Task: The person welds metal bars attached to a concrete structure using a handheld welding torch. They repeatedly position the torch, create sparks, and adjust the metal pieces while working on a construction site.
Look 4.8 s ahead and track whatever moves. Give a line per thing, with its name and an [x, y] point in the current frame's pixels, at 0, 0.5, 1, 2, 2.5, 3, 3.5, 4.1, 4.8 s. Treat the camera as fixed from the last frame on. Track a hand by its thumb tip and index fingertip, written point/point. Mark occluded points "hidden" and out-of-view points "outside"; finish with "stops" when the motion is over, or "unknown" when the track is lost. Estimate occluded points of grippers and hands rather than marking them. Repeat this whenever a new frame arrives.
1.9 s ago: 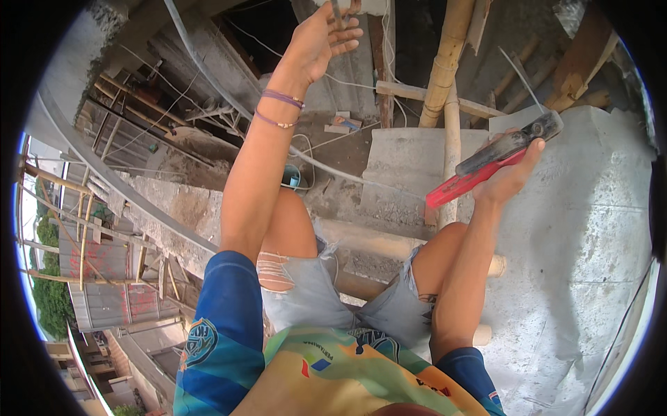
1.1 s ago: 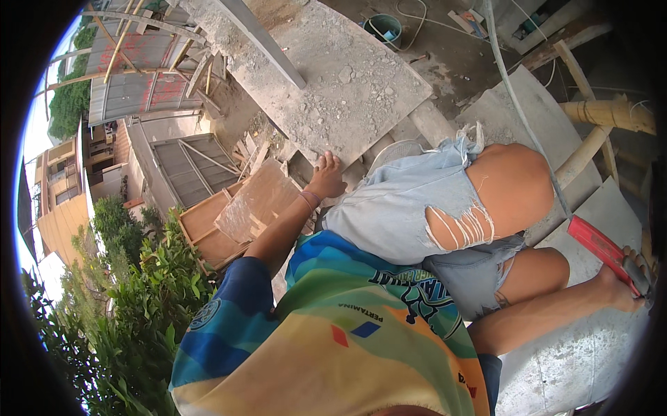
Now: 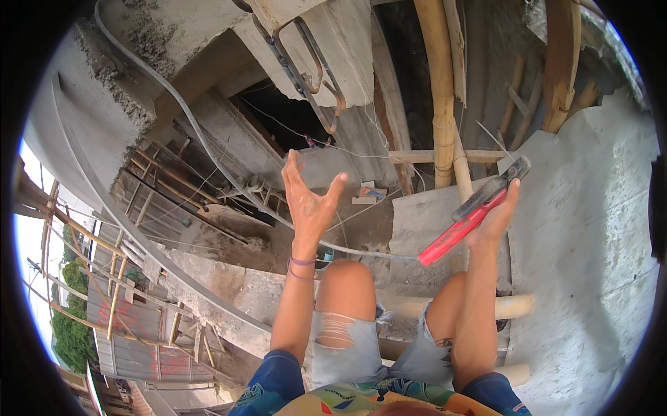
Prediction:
red and black welding electrode holder: [475, 211] [488, 214] [486, 212] [489, 214] [476, 212] [445, 170] [380, 128] [370, 128] [371, 127]
left hand: [342, 178]/[292, 153] [348, 107]/[322, 82] [344, 106]/[319, 86] [342, 108]/[323, 83] [341, 108]/[327, 85] [345, 111]/[324, 80] [342, 111]/[328, 88] [341, 113]/[327, 88] [332, 119]/[324, 87]
right hand: [520, 181]/[496, 184] [533, 185]/[512, 181] [530, 185]/[509, 185] [535, 186]/[508, 187] [520, 182]/[493, 185] [471, 152]/[439, 158] [357, 134]/[387, 139] [344, 139]/[380, 132] [343, 138]/[380, 131]

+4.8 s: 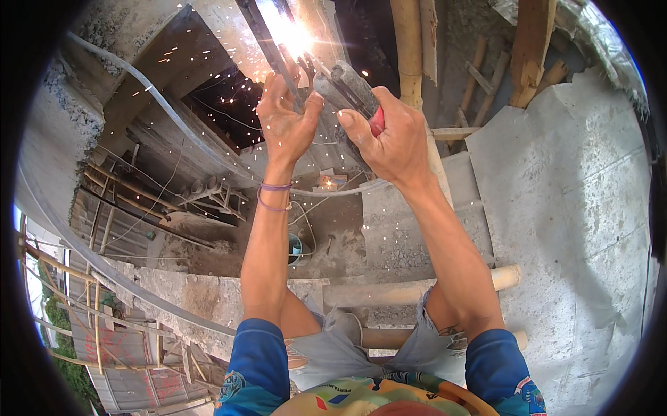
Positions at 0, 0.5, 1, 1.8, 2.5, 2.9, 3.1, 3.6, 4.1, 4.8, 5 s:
red and black welding electrode holder: [359, 106] [409, 135] [420, 135] [414, 140] [413, 134] [387, 119] [384, 118] [379, 116] [360, 105] [363, 108] [367, 110]
left hand: [305, 102]/[295, 65] [323, 92]/[297, 62] [322, 87]/[304, 69] [322, 90]/[298, 67] [318, 87]/[301, 65] [321, 92]/[301, 66] [326, 88]/[296, 63] [323, 92]/[296, 62] stops
right hand: [329, 119]/[366, 111] [401, 141]/[402, 130] [420, 134]/[410, 126] [411, 141]/[408, 140] [411, 138]/[408, 138] [381, 130]/[395, 132] [375, 125]/[391, 130] [365, 121]/[385, 127] [341, 113]/[366, 110] [345, 120]/[369, 112] [349, 118]/[373, 114]

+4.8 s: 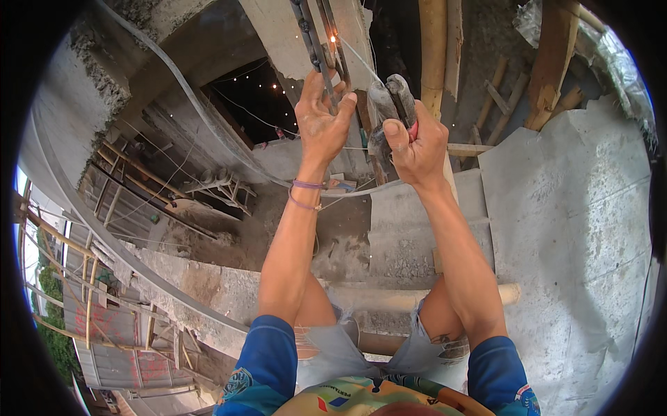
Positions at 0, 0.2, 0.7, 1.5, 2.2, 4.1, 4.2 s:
red and black welding electrode holder: [392, 114] [395, 117] [385, 112] [382, 111] [436, 135] [451, 149] [452, 149]
left hand: [354, 96]/[336, 67] [354, 96]/[335, 65] [355, 97]/[338, 67] [354, 99]/[334, 70] [357, 98]/[336, 66] [305, 189]/[292, 196] [316, 184]/[302, 192]
right hand: [375, 124]/[396, 119] [379, 122]/[399, 121] [370, 120]/[391, 115] [367, 119]/[390, 114] [438, 137]/[430, 120] [464, 137]/[449, 144] [466, 137]/[451, 144]

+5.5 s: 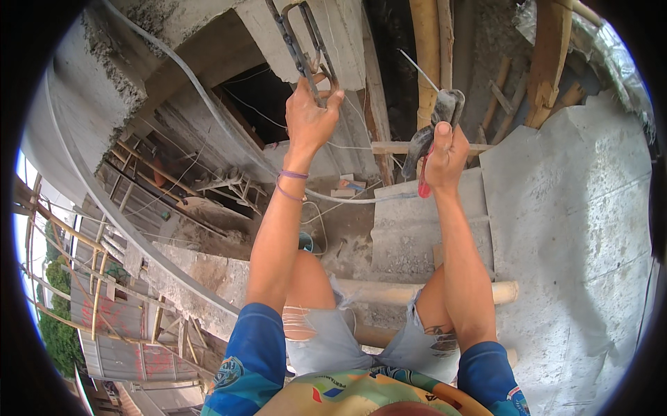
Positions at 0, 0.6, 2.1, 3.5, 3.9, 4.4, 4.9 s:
red and black welding electrode holder: [431, 137] [369, 110] [354, 107] [355, 106] [353, 104] [413, 138] [434, 141]
left hand: [338, 95]/[319, 77] [338, 98]/[302, 75] [340, 106]/[301, 71] [340, 105]/[300, 70] stops
right hand: [442, 123]/[434, 132] [353, 118]/[377, 119] [339, 112]/[366, 109] [338, 112]/[366, 104] [337, 110]/[363, 106] [432, 120]/[416, 132] [455, 121]/[439, 135]

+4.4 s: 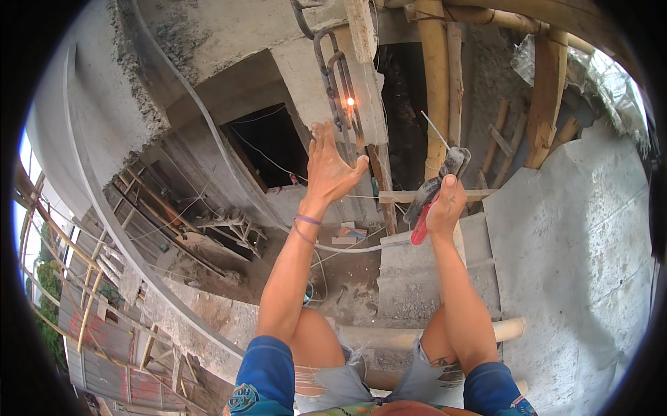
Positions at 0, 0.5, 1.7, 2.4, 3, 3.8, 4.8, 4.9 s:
red and black welding electrode holder: [434, 191] [452, 194] [447, 195] [454, 195] [454, 195] [464, 194] [451, 196] [447, 198]
right hand: [453, 175]/[435, 186] [472, 174]/[456, 187] [469, 172]/[451, 185] [477, 173]/[456, 186] [477, 173]/[457, 182] [487, 171]/[465, 178] [475, 167]/[454, 178] [472, 168]/[449, 178]

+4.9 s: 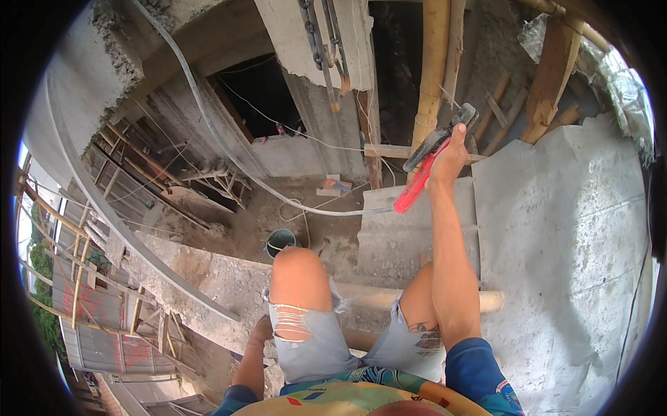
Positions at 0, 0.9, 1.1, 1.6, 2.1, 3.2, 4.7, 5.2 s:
red and black welding electrode holder: [434, 154] [408, 156] [384, 156] [371, 151] [369, 152] [366, 150] [440, 173] [433, 180]
left hand: [281, 325]/[278, 315] [291, 329]/[285, 322] [289, 333]/[282, 327] [288, 338]/[282, 332] [287, 339]/[281, 334] [286, 342]/[281, 339] [271, 198]/[266, 178] [300, 227]/[300, 210]
right hand: [464, 126]/[438, 133] [439, 131]/[397, 137] [411, 131]/[371, 144] [399, 121]/[359, 137] [397, 121]/[358, 138] [392, 118]/[356, 134] [484, 146]/[459, 140] [474, 151]/[452, 145]

